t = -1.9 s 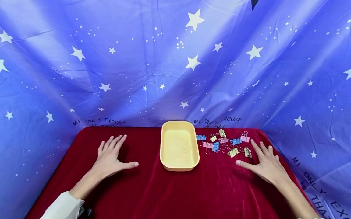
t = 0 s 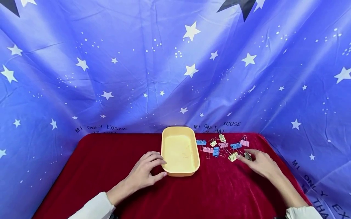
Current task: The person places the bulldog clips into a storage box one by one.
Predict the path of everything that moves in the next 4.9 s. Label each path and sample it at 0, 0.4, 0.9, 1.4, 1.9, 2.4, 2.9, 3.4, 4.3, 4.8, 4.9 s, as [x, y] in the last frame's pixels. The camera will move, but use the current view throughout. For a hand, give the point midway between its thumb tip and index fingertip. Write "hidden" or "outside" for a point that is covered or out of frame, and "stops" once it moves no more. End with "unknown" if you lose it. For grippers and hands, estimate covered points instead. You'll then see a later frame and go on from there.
yellow bulldog clip: [248, 156] [249, 155] [248, 155] [246, 155] [247, 157] [249, 158] [248, 158] [247, 159] [247, 153] [231, 148] [229, 146]
right hand: [247, 154] [248, 155] [250, 154] [251, 155] [255, 158] [256, 159] [258, 159] [262, 159] [260, 153] [244, 146] [242, 145]

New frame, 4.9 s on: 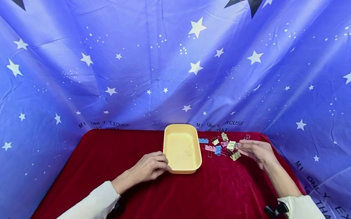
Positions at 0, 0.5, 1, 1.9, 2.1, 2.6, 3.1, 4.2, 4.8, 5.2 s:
yellow bulldog clip: [231, 145] [226, 145] [216, 143] [205, 144] [203, 143] [199, 144] [195, 144] [183, 145] [176, 149] [174, 152]
right hand: [245, 145] [238, 144] [227, 141] [216, 142] [215, 141] [211, 142] [207, 141] [194, 142] [187, 146] [184, 148]

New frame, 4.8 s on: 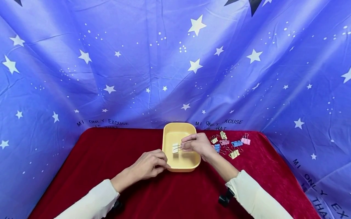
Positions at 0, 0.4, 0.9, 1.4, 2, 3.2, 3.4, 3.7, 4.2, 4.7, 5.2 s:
yellow bulldog clip: [175, 148] [173, 151] [171, 154] [170, 158] [172, 160] stops
right hand: [186, 144] [183, 147] [180, 150] [177, 152] [181, 151] [202, 143] [205, 143] [209, 146] [215, 147] [221, 147] [226, 147]

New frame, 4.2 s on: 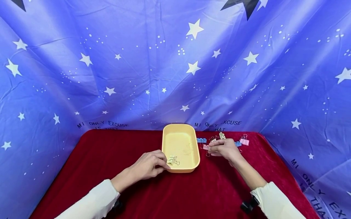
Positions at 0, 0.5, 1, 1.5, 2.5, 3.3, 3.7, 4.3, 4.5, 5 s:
blue bulldog clip: [216, 149] [216, 149] [216, 149] [216, 149] [216, 149] [218, 147] [218, 145] [212, 142] [208, 141] [200, 142]
right hand: [214, 148] [220, 148] [225, 148] [229, 147] [228, 147] [230, 145] [231, 142] [224, 138] [221, 137] [213, 138]

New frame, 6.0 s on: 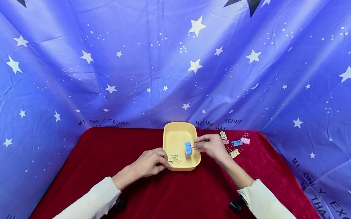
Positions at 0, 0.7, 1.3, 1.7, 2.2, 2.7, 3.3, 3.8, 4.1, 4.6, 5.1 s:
blue bulldog clip: [188, 148] [185, 155] [183, 158] [185, 161] stops
right hand: [199, 144] [194, 150] [191, 154] [192, 153] [197, 152] [202, 150] [210, 150] [218, 152] [223, 152] [228, 155] [235, 155]

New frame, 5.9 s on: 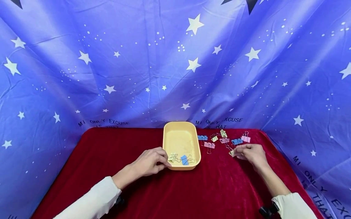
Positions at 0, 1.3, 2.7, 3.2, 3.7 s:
yellow bulldog clip: [233, 153] [233, 152] [228, 153] [221, 150] [214, 145]
right hand: [241, 150] [238, 145] [239, 149] [233, 147] [227, 143]

